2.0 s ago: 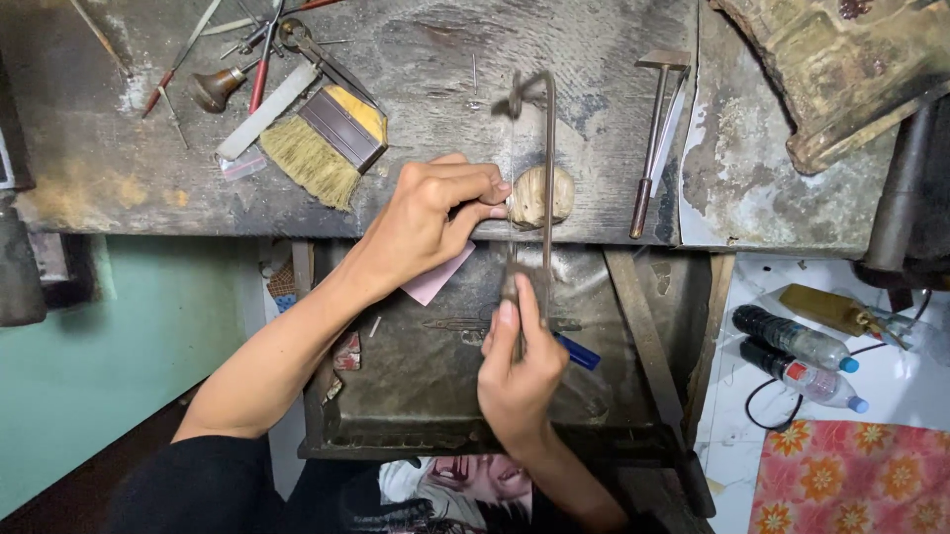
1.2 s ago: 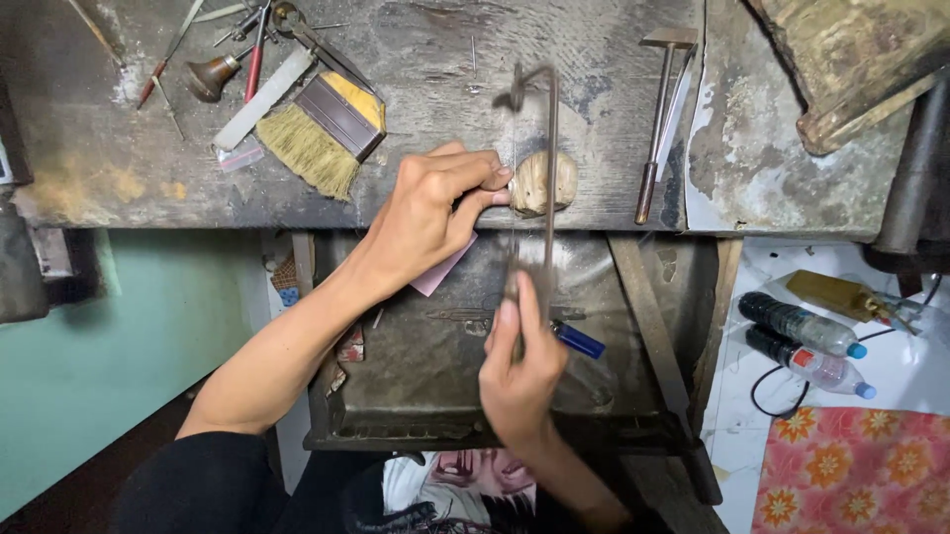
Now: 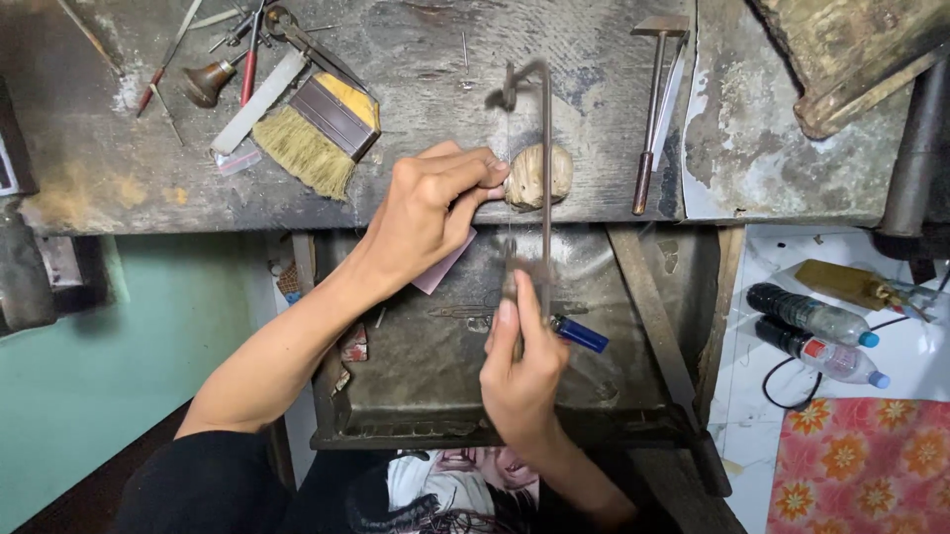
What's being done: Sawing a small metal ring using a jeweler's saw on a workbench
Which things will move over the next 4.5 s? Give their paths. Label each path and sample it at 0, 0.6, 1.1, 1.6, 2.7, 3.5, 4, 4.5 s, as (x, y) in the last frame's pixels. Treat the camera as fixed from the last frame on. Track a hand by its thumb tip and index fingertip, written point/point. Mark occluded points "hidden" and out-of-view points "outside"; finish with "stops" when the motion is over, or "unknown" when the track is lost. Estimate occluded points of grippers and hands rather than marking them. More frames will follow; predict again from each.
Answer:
jeweler's saw with wooden handle: (546, 212) (544, 205) (543, 247) (548, 233) (538, 256) (542, 230) (546, 250) (541, 218)
left hand: (501, 177)/(482, 197) (496, 176)/(489, 194) (501, 182)/(498, 184) (500, 181)/(492, 192) (505, 181)/(497, 188) (503, 182)/(499, 184) (507, 185)/(495, 200) (507, 185)/(498, 199)
right hand: (508, 310)/(518, 274) (505, 300)/(517, 265) (497, 339)/(511, 304) (508, 327)/(517, 294) (493, 344)/(507, 310) (497, 326)/(511, 292) (503, 338)/(512, 301) (504, 313)/(508, 279)

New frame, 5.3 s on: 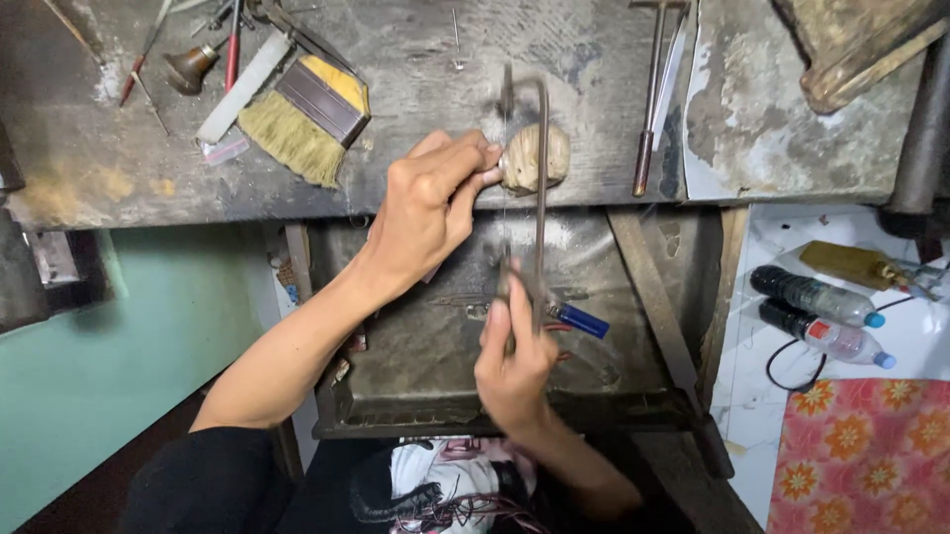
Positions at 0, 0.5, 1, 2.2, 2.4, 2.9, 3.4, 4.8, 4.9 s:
jeweler's saw with wooden handle: (542, 212) (530, 243) (694, 196) (672, 146) (673, 144) (673, 148) (667, 153) (638, 160) (614, 168)
small silver ring: (502, 163) (501, 163) (501, 171) (522, 217) (524, 218) (524, 217) (522, 220) (451, 158) (451, 158)
left hand: (501, 171)/(491, 180) (501, 172)/(493, 181) (496, 177)/(496, 165) (510, 228)/(515, 207) (509, 226)/(515, 202) (509, 226)/(513, 199) (516, 231)/(513, 192) (340, 134)/(345, 111) (246, 110)/(241, 89)
right hand: (501, 305)/(512, 269) (487, 319)/(496, 289) (564, 284)/(588, 254) (529, 230)/(583, 181) (529, 229)/(583, 181) (528, 229)/(585, 179) (529, 235)/(582, 189) (541, 251)/(575, 239) (537, 262)/(567, 247)

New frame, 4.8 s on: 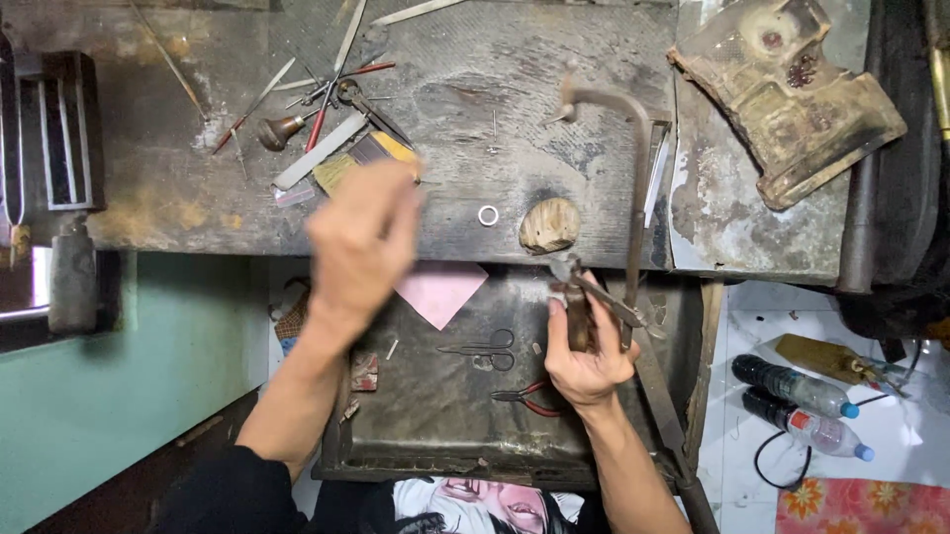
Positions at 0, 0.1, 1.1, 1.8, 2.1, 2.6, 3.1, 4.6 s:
jeweler's saw with wooden handle: (637, 230) (617, 236) (487, 298) (583, 292) (628, 282) (575, 277) (538, 238) (539, 264)
small silver ring: (488, 215) (488, 215) (488, 215) (488, 215) (491, 219) (521, 213) stops
white wax stick: (319, 151) (319, 151) (453, 276) (284, 145) (285, 155) stops
left hand: (411, 188)/(420, 171) (339, 164)/(339, 149) (428, 316)/(445, 298) (277, 189)/(273, 176) (493, 238)/(495, 203) (524, 216)/(521, 204) (516, 213)/(518, 216) (513, 210)/(507, 215)
right hand: (555, 301)/(585, 291) (550, 310)/(577, 298) (503, 382)/(511, 358) (543, 379)/(554, 354) (561, 377)/(598, 340) (550, 358)/(569, 337) (538, 315)/(537, 316) (534, 342)/(541, 332)

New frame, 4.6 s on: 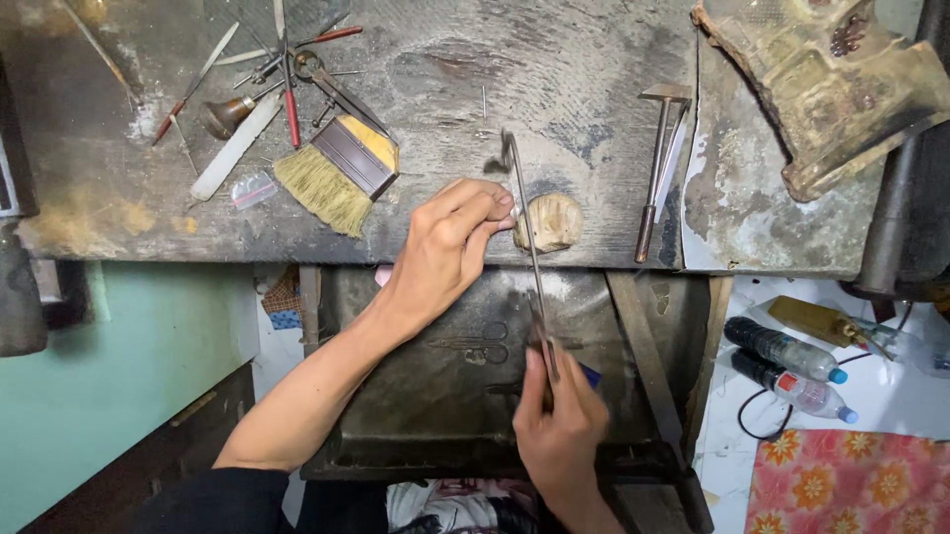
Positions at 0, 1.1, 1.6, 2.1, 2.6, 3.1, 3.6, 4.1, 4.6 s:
jeweler's saw with wooden handle: (536, 270) (533, 230) (527, 232) (534, 264) (526, 224) (538, 272) (528, 226) (538, 268) (529, 243)
right hand: (530, 358)/(538, 346) (527, 317)/(533, 304) (525, 319)/(524, 306) (530, 350)/(538, 325) (525, 318)/(532, 296) (534, 359)/(540, 338) (525, 319)/(532, 293) (537, 362)/(543, 339) (532, 337)/(542, 316)

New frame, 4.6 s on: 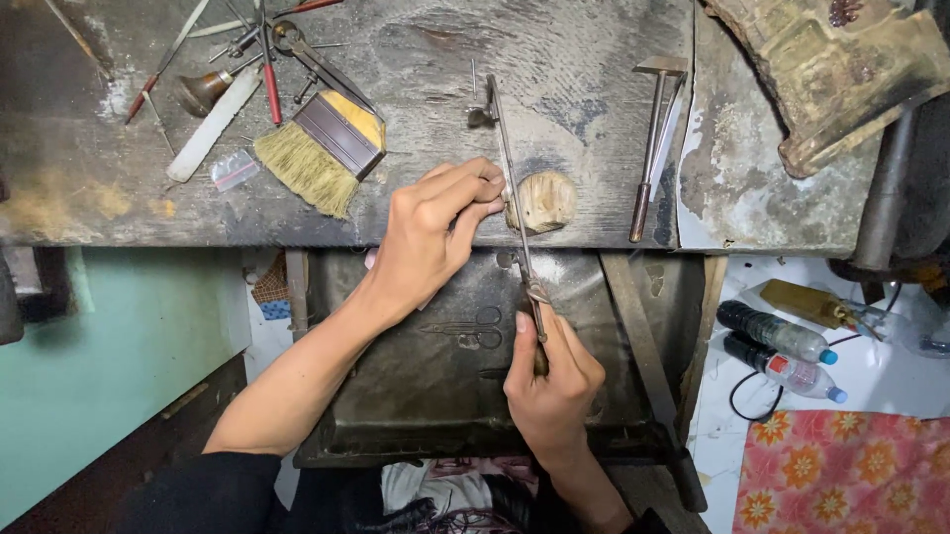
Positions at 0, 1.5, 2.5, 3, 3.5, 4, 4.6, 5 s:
jeweler's saw with wooden handle: (520, 223) (523, 228) (524, 247) (522, 214) (524, 236) (525, 242) (530, 255) (531, 252)
right hand: (523, 319)/(533, 297) (522, 317)/(528, 290) (527, 343)/(535, 315) (521, 305)/(518, 279) (519, 329)/(525, 308) (526, 334)/(535, 311) (528, 346)/(536, 318) (526, 339)/(527, 317)

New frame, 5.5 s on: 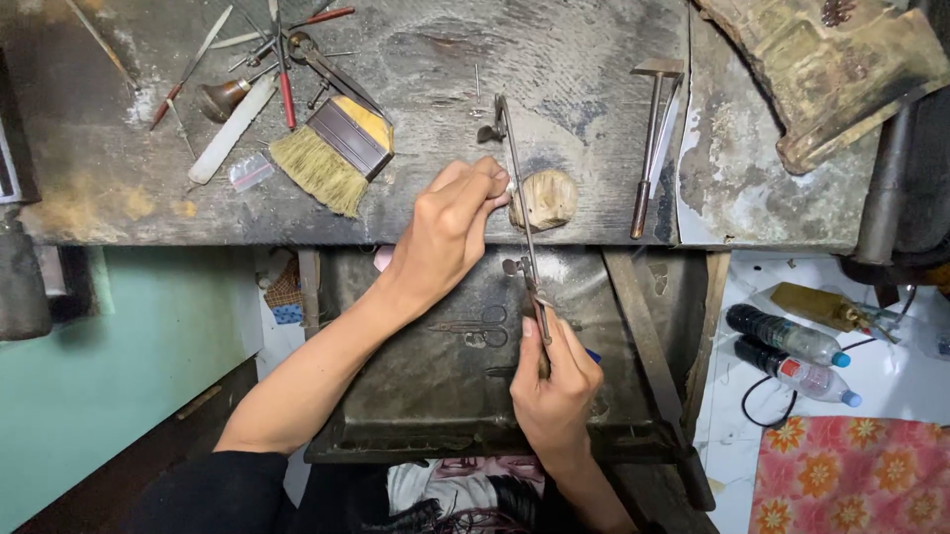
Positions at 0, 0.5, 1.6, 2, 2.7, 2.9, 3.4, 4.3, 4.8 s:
jeweler's saw with wooden handle: (528, 237) (530, 237) (520, 206) (523, 220) (529, 230) (532, 250) (543, 241) (521, 205) (516, 206)
left hand: (498, 191)/(495, 199) (495, 191)/(496, 194) (501, 188)/(490, 205) (497, 187)/(490, 207) (494, 193)/(499, 192) (495, 193)/(500, 169) (497, 192)/(500, 183) (505, 201)/(503, 205) (505, 201)/(502, 208)
right hand: (529, 323)/(538, 302) (529, 321)/(533, 297) (523, 295)/(533, 268) (525, 312)/(534, 280) (530, 318)/(540, 292) (537, 334)/(546, 312) (543, 330)/(549, 312) (527, 289)/(526, 268) (521, 286)/(523, 268)

